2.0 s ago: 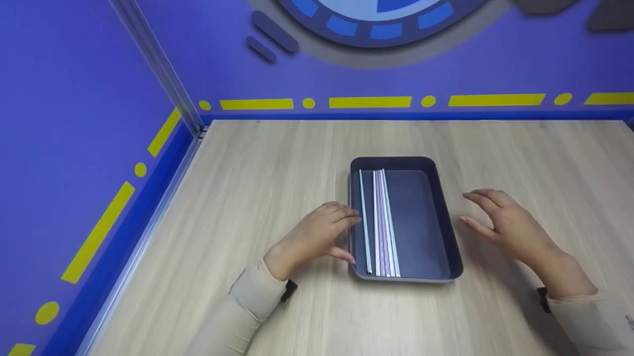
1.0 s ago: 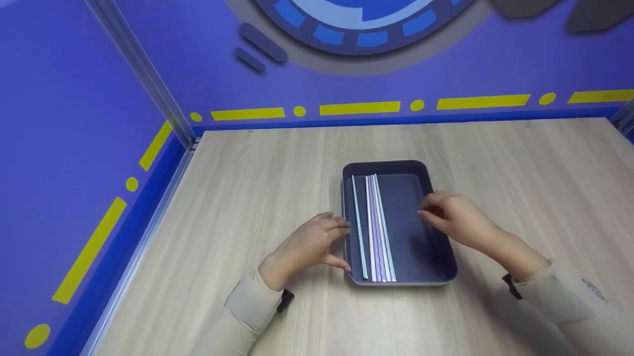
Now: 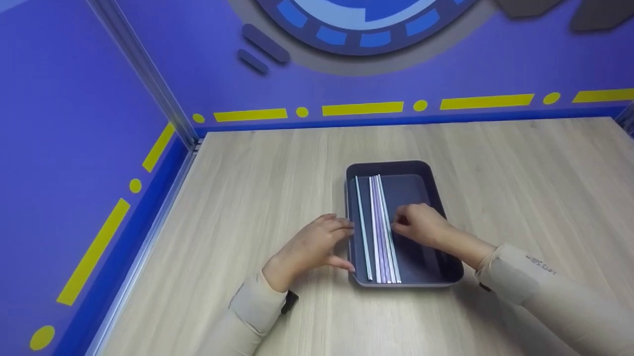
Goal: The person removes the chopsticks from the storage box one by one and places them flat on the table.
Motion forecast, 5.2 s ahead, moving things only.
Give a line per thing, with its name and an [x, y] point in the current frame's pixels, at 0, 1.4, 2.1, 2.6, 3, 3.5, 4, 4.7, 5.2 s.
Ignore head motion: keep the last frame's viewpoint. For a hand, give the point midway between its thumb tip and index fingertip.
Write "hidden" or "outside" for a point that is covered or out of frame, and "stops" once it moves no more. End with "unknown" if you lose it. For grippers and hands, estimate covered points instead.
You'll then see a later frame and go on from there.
mint green chopstick: [389, 228] [392, 227] [392, 226] [397, 219] [407, 214] [422, 215] [429, 213] [453, 206] [462, 210]
right hand: [400, 230] [395, 236] [397, 234] [404, 226] [416, 224] [428, 225] [434, 225] [456, 219] [468, 221]

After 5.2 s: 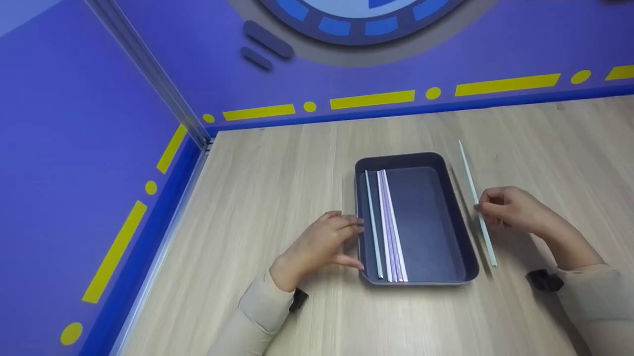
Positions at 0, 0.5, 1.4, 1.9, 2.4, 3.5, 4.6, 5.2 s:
mint green chopstick: [477, 204] [482, 212] [482, 221] stops
right hand: [484, 215] [489, 222] [487, 230] [486, 230] [486, 230] [486, 214] [431, 218] [411, 226]

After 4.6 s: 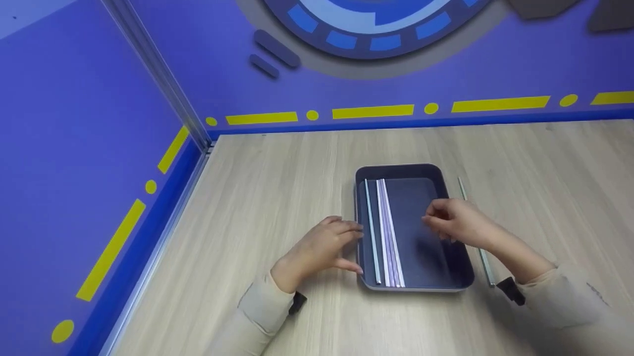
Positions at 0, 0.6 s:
right hand: [428, 226] [409, 234]

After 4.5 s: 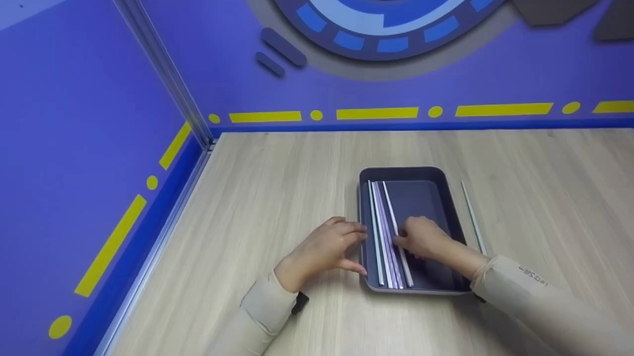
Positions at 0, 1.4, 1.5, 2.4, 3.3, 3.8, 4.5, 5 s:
pale pink chopstick: [398, 233] [405, 227] [405, 226] [420, 224] [450, 219] [464, 217] [482, 220] [488, 226]
right hand: [403, 247] [411, 238] [413, 238] [427, 235] [457, 232] [471, 232] [488, 233] [496, 239]

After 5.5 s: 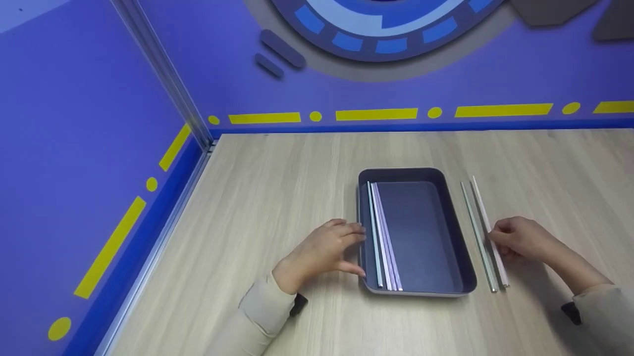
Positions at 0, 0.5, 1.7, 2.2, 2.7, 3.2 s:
right hand: [495, 244] [495, 246] [494, 248] [493, 249] [493, 246] [483, 226]

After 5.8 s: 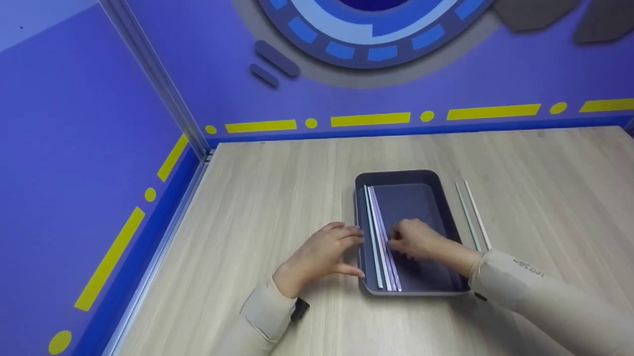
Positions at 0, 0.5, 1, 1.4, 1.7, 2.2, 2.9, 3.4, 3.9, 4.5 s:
lavender chopstick: [386, 238] [387, 238] [388, 238] [388, 238] [388, 238] [390, 237] [393, 231] [399, 225] [411, 220] [425, 216]
right hand: [395, 247] [395, 249] [394, 249] [393, 249] [394, 250] [394, 248] [399, 241] [406, 235] [419, 228] [432, 226]

